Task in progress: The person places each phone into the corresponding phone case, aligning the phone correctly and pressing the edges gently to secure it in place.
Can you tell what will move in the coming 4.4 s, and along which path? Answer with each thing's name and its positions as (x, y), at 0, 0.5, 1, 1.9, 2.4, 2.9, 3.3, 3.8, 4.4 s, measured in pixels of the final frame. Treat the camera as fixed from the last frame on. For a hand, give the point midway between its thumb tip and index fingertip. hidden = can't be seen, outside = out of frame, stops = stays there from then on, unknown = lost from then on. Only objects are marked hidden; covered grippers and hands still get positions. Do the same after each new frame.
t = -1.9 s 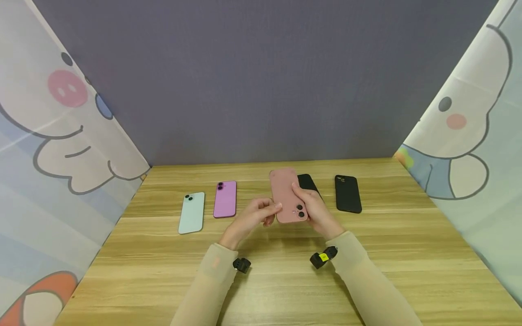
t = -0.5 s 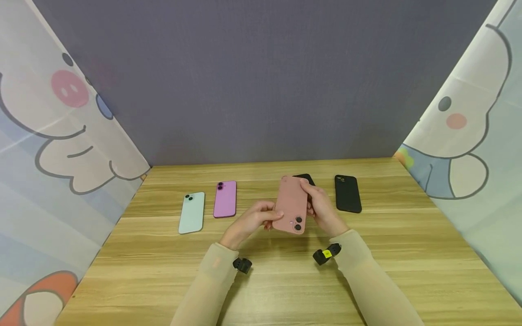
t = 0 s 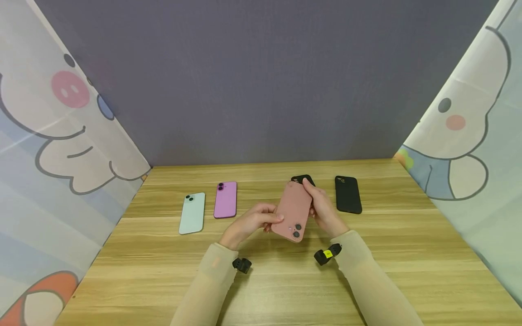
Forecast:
phone in pink case: (292, 211) (290, 210) (285, 209) (281, 209) (284, 218) (282, 213) (285, 198) (286, 190) (278, 184)
left hand: (281, 224) (279, 223) (272, 218) (267, 216) (270, 220) (268, 213) (260, 202) (259, 201) (265, 194)
right hand: (306, 192) (309, 193) (305, 196) (305, 199) (300, 201) (301, 199) (306, 191) (309, 188) (301, 191)

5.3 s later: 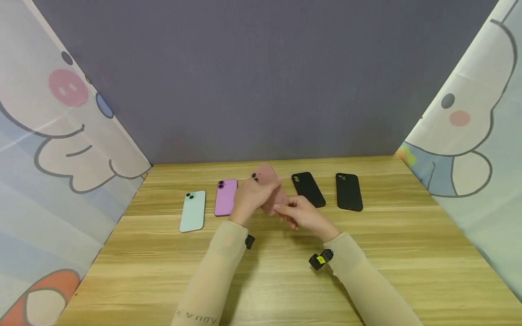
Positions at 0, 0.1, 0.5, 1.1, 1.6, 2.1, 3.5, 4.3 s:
phone in pink case: (272, 190) (273, 191) (267, 191) (264, 188) (265, 190) (265, 193) stops
left hand: (272, 187) (274, 191) (269, 189) (264, 187) (267, 193) (270, 200) (266, 199) (262, 194)
right hand: (277, 215) (274, 217) (272, 217) (292, 196) (306, 187) (305, 192) (304, 197) (303, 198)

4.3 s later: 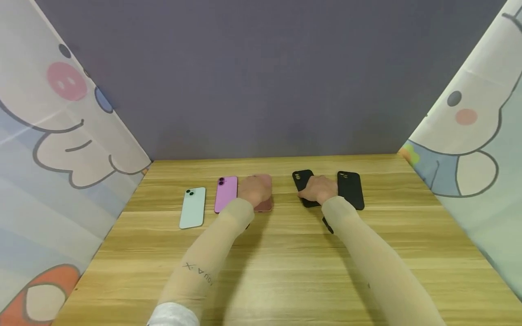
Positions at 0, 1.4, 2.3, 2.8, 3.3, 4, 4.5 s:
purple phone: (226, 194) (226, 194) (229, 194) (230, 191) (231, 192) (234, 192) (237, 190)
left hand: (262, 192) (223, 189) (226, 194) (224, 191) (223, 193) (224, 191) (227, 190)

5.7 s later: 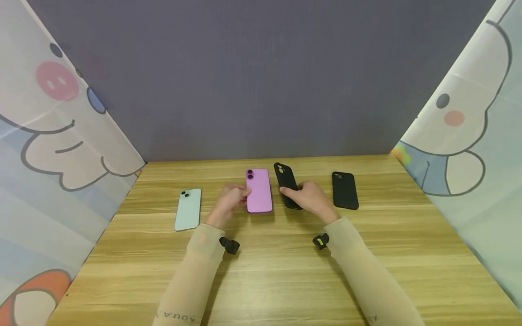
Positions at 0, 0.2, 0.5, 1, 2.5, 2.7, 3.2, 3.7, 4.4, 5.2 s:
black phone case: (288, 186) (285, 185) (284, 183) (282, 183) (280, 182) (279, 182) (277, 183) stops
left hand: (249, 192) (252, 190) (255, 188) (259, 185) (262, 186) (262, 186) (263, 187) (263, 186) stops
right hand: (288, 196) (285, 195) (283, 193) (280, 191) (278, 192) (277, 193) (275, 191) (285, 186) stops

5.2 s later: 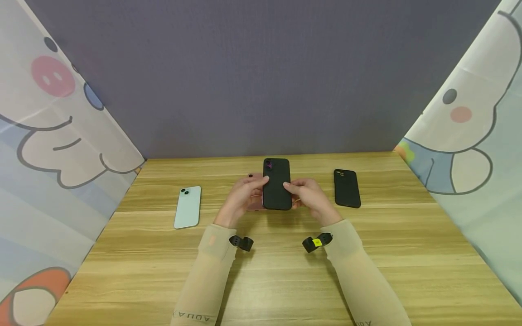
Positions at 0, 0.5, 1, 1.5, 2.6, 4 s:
black phone case: (277, 184) (277, 185) (276, 187) (278, 191) (278, 200) (280, 189)
left hand: (267, 181) (266, 183) (267, 184) (268, 189) (262, 193) (268, 182)
right hand: (284, 188) (283, 190) (286, 188) (292, 182) (298, 187) (305, 180)

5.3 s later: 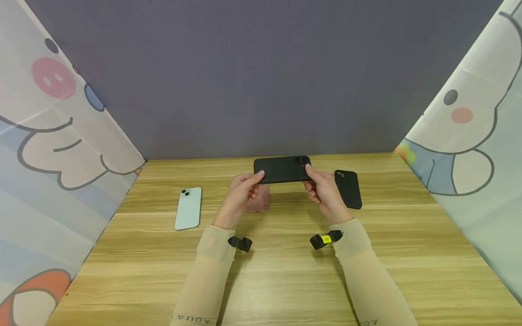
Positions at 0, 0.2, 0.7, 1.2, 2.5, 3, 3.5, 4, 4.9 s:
black phone case: (282, 169) (281, 169) (282, 169) (288, 175) (289, 179) (288, 182) (283, 172) (283, 174) (281, 180)

